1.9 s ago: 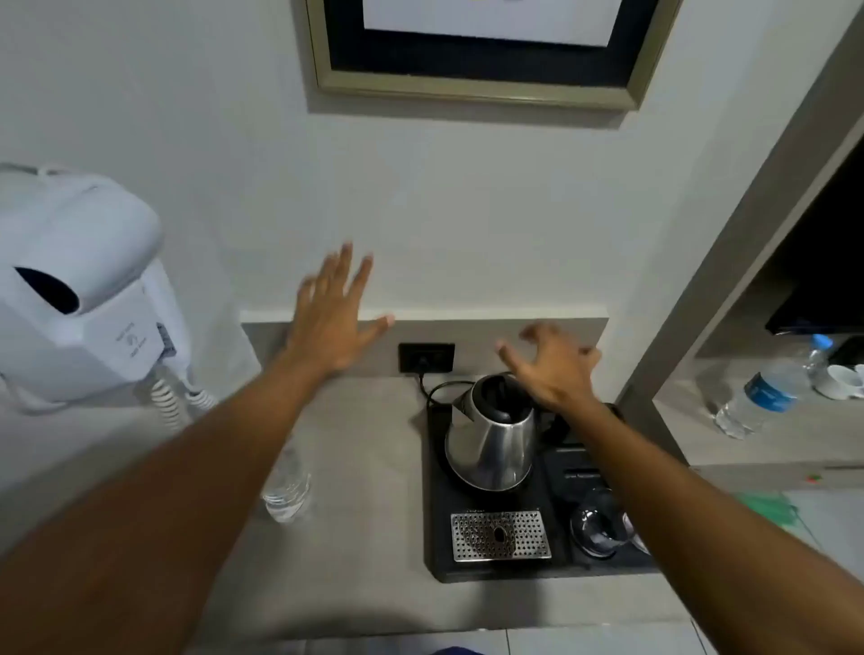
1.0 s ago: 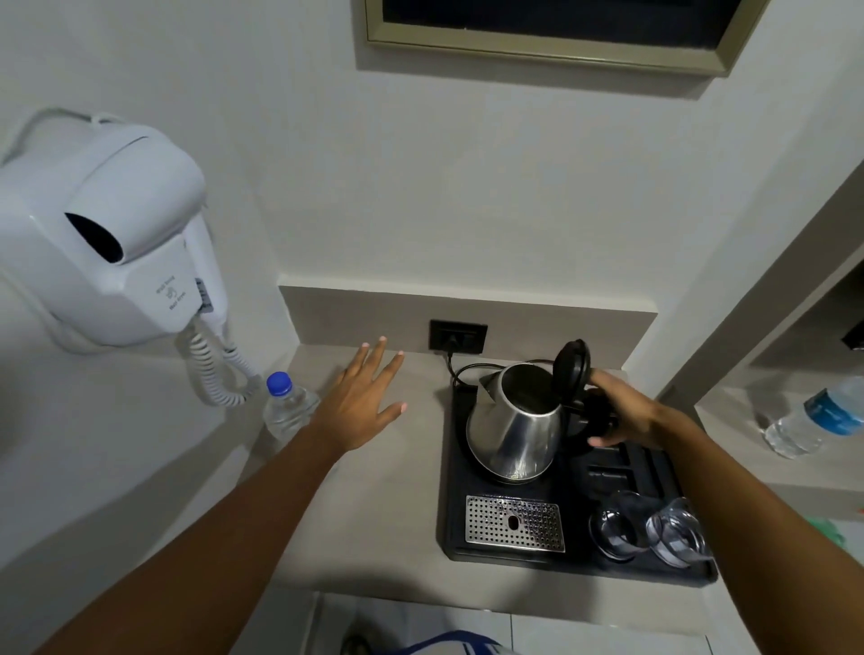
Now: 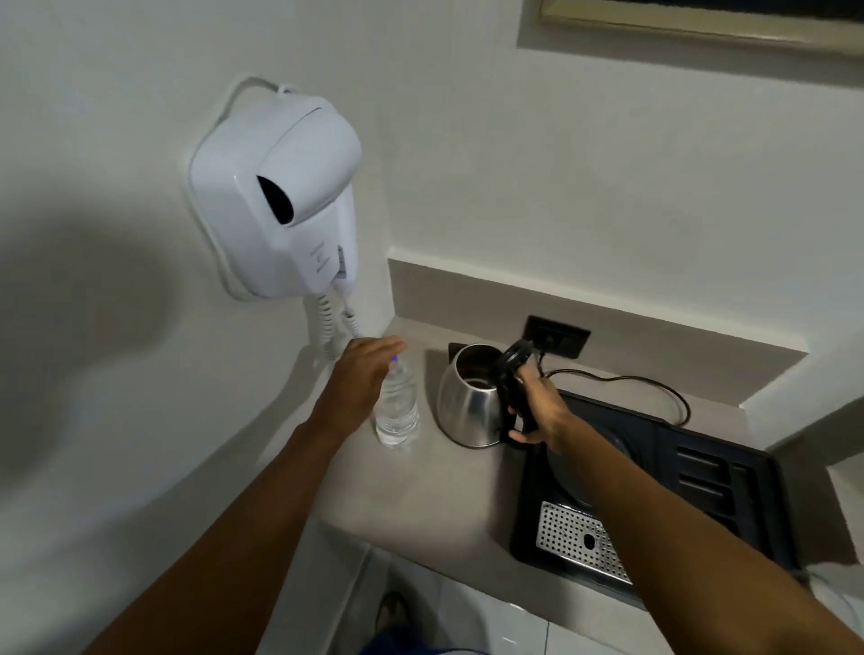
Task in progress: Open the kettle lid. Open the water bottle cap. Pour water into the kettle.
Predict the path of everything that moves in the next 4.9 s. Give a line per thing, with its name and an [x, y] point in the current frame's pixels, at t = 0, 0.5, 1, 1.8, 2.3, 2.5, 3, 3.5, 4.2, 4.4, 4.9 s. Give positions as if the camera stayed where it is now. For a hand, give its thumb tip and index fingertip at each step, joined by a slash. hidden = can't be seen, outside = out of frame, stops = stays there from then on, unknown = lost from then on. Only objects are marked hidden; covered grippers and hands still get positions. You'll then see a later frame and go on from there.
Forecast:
clear plastic water bottle: [396, 405] [396, 405] [396, 405] [399, 388] [404, 403] [400, 415] [400, 414] [399, 416] [401, 414] [404, 412] [408, 387]
blue bottle cap: [393, 358] [352, 434] [377, 477] stops
left hand: [387, 360]/[396, 346] [359, 437]/[346, 421] [390, 488]/[370, 443] [423, 412]/[399, 379] [425, 423]/[416, 378] [422, 434]/[410, 396] [422, 431]/[405, 396] [424, 433]/[403, 399] [423, 430]/[402, 397] [423, 428]/[407, 392] [420, 417]/[408, 378]

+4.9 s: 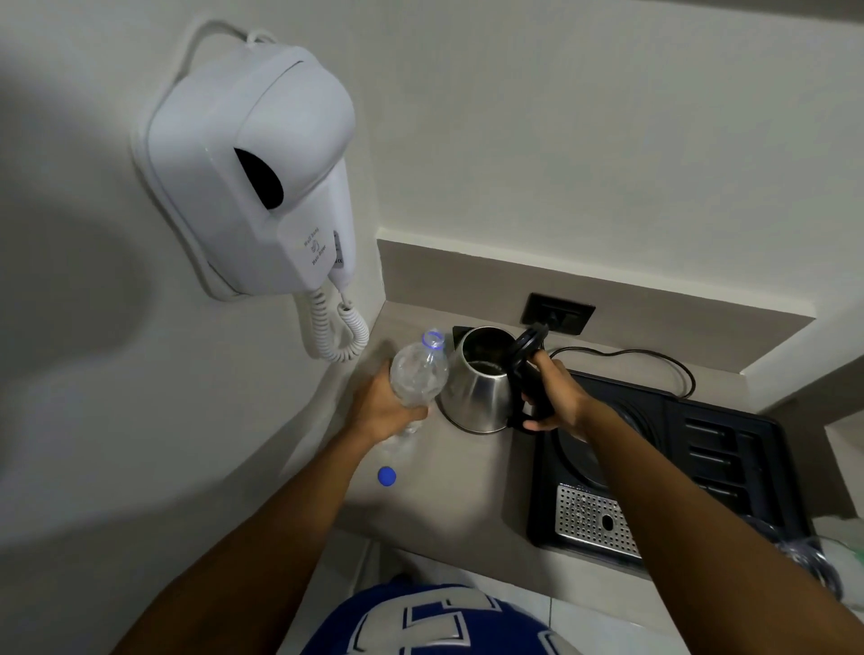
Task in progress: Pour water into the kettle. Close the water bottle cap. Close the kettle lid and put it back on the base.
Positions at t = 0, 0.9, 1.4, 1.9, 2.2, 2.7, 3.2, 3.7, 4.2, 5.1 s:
steel electric kettle with black lid and handle: [481, 381] [479, 378] [480, 378] [481, 379] [481, 379] [492, 375] [497, 375] [617, 411] [653, 436] [654, 428]
clear plastic water bottle: [416, 382] [398, 397] stops
blue bottle cap: [386, 475] [386, 476] [392, 342] [393, 352] stops
left hand: [430, 411]/[412, 371] [386, 478]/[388, 463] [394, 348]/[393, 331] [397, 360]/[390, 349] [414, 362]/[400, 332] [492, 390]/[485, 348] [492, 379]/[485, 338] [620, 389]/[617, 348] [661, 410]/[645, 373] [665, 408]/[639, 363]
right hand: [525, 347]/[522, 369] [526, 344]/[513, 365] [528, 344]/[512, 363] [526, 346]/[517, 369] [519, 341]/[528, 368] [488, 333]/[538, 364] [506, 337]/[530, 358] [659, 375]/[664, 405] [704, 390]/[709, 409] [736, 395]/[740, 402]

